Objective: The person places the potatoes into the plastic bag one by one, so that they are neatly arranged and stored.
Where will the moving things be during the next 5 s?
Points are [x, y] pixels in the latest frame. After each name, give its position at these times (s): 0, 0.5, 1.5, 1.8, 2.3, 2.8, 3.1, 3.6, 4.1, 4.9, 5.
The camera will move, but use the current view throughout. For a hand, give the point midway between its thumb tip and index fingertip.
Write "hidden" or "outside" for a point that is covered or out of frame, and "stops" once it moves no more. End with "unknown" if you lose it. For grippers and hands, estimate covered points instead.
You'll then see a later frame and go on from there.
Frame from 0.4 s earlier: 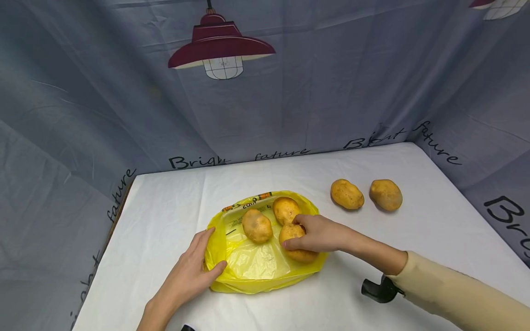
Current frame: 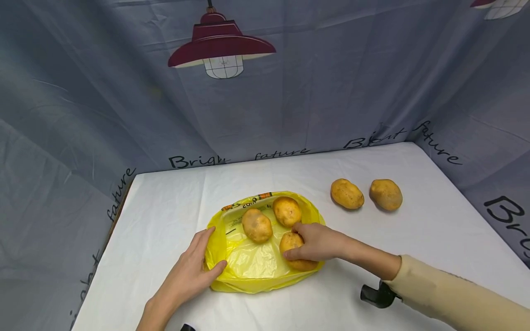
right hand: [294, 247] [295, 250] [295, 250] [296, 247] [297, 242] [294, 224] [294, 221] [288, 211] [294, 199] [303, 194] [305, 194]

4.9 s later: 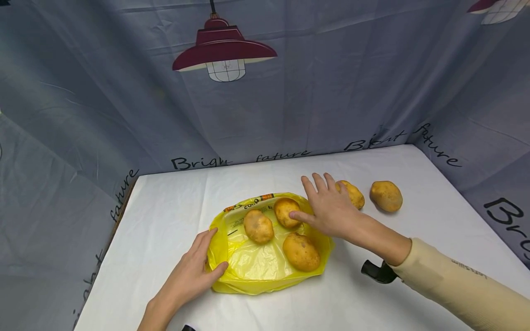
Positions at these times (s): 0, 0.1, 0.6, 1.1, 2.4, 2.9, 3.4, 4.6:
right hand: [304, 195] [306, 195] [324, 187] [344, 184] [373, 181] [381, 180] [390, 180] [391, 185]

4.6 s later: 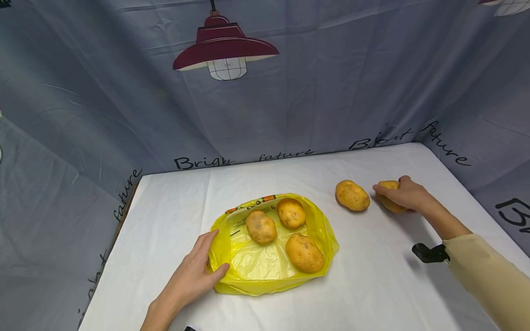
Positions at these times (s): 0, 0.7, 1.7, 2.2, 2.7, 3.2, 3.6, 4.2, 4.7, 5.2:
brownish yellow potato: [392, 197] [392, 196] [390, 193] [388, 190] [386, 189] [384, 189] [375, 192] [355, 197] [341, 207] [327, 214]
right hand: [398, 185] [393, 188] [388, 184] [385, 181] [383, 179] [380, 178] [371, 179] [352, 185] [337, 195] [325, 205]

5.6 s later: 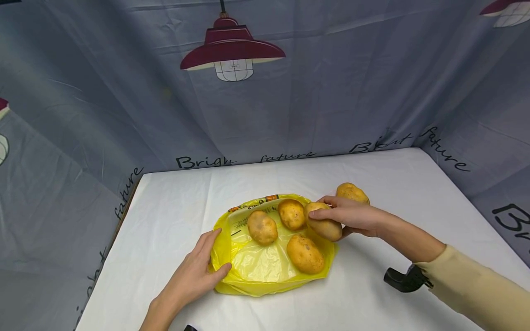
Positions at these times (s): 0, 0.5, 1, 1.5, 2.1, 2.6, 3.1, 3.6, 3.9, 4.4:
brownish yellow potato: [323, 221] [312, 226] [304, 232] [295, 238] [281, 246] [276, 253] [271, 262] [269, 265] stops
right hand: [317, 214] [306, 218] [297, 224] [289, 231] [276, 242] [268, 250] [264, 260] [265, 268] [267, 272] [269, 274]

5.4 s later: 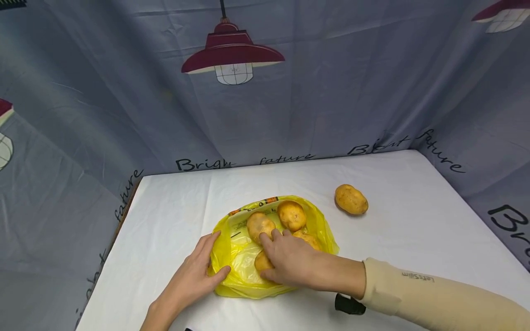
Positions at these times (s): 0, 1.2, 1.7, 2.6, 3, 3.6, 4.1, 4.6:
right hand: [269, 260] [280, 207] [294, 195] [322, 185] [329, 187] [337, 190] [342, 194] [348, 194]

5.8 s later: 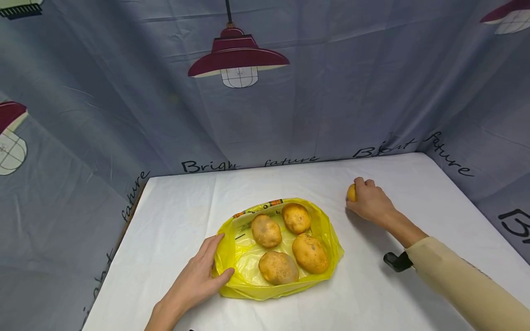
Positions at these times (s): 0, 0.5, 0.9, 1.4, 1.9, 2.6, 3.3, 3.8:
small oval yellow potato: [358, 198] [356, 198] [354, 198] [352, 197] [348, 199] [331, 202] [311, 208] [300, 215]
right hand: [359, 194] [357, 189] [355, 189] [352, 189] [347, 191] [329, 194] [310, 202] [299, 209]

